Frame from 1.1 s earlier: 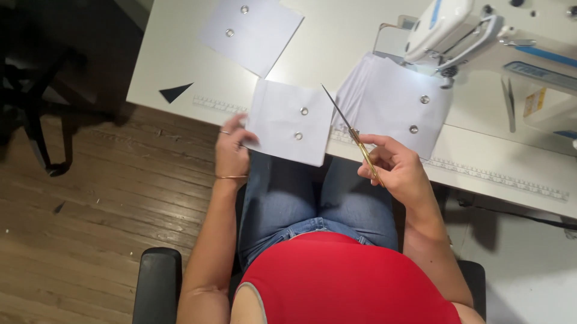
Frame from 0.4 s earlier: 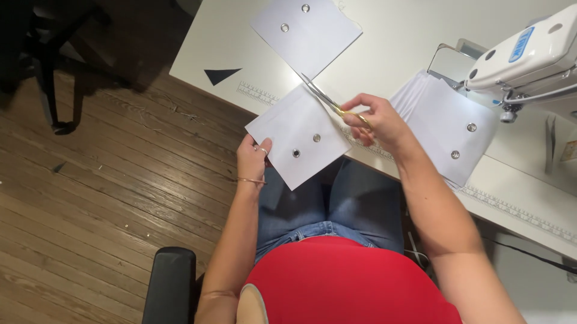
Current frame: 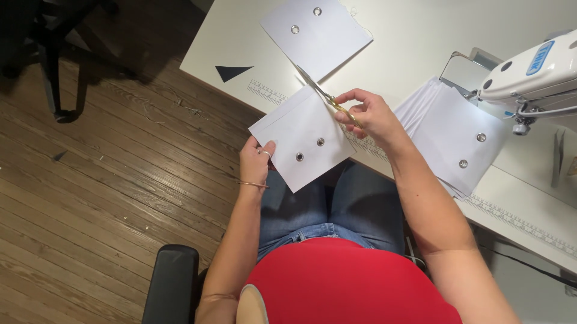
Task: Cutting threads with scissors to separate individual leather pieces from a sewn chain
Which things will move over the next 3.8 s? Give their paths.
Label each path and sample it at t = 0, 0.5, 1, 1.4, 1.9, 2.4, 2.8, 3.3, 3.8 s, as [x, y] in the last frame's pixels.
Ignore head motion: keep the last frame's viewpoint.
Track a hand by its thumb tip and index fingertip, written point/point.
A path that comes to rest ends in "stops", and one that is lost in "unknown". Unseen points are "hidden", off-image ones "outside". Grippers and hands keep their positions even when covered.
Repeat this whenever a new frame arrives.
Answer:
gold-handled scissors: [330, 100] [404, 102] [452, 148] [448, 148] [508, 160] [560, 181] [508, 165] [439, 149] [434, 139]
white square piece with two eyelets: [302, 138] [314, 162] [347, 100] [357, 108] [431, 166] [478, 148] [477, 142] stops
white square piece with two eyelets: [316, 36] [316, 36] [316, 36] [316, 36] [316, 36] [316, 36] [316, 36] [316, 99] [327, 96]
left hand: [274, 141]/[269, 135] [285, 127]/[276, 140] [307, 41]/[307, 40] [376, 181]/[366, 121] [405, 154]/[410, 150] [444, 132]/[444, 114] [404, 79]/[402, 52] [339, 97]/[351, 80] [361, 44]/[360, 44]
right hand: [334, 116]/[336, 103] [406, 143]/[412, 107] [452, 179]/[454, 154] [442, 183]/[453, 154] [492, 194]/[512, 165] [539, 220]/[564, 195] [489, 200]/[509, 175] [435, 181]/[443, 157] [429, 171]/[436, 147]

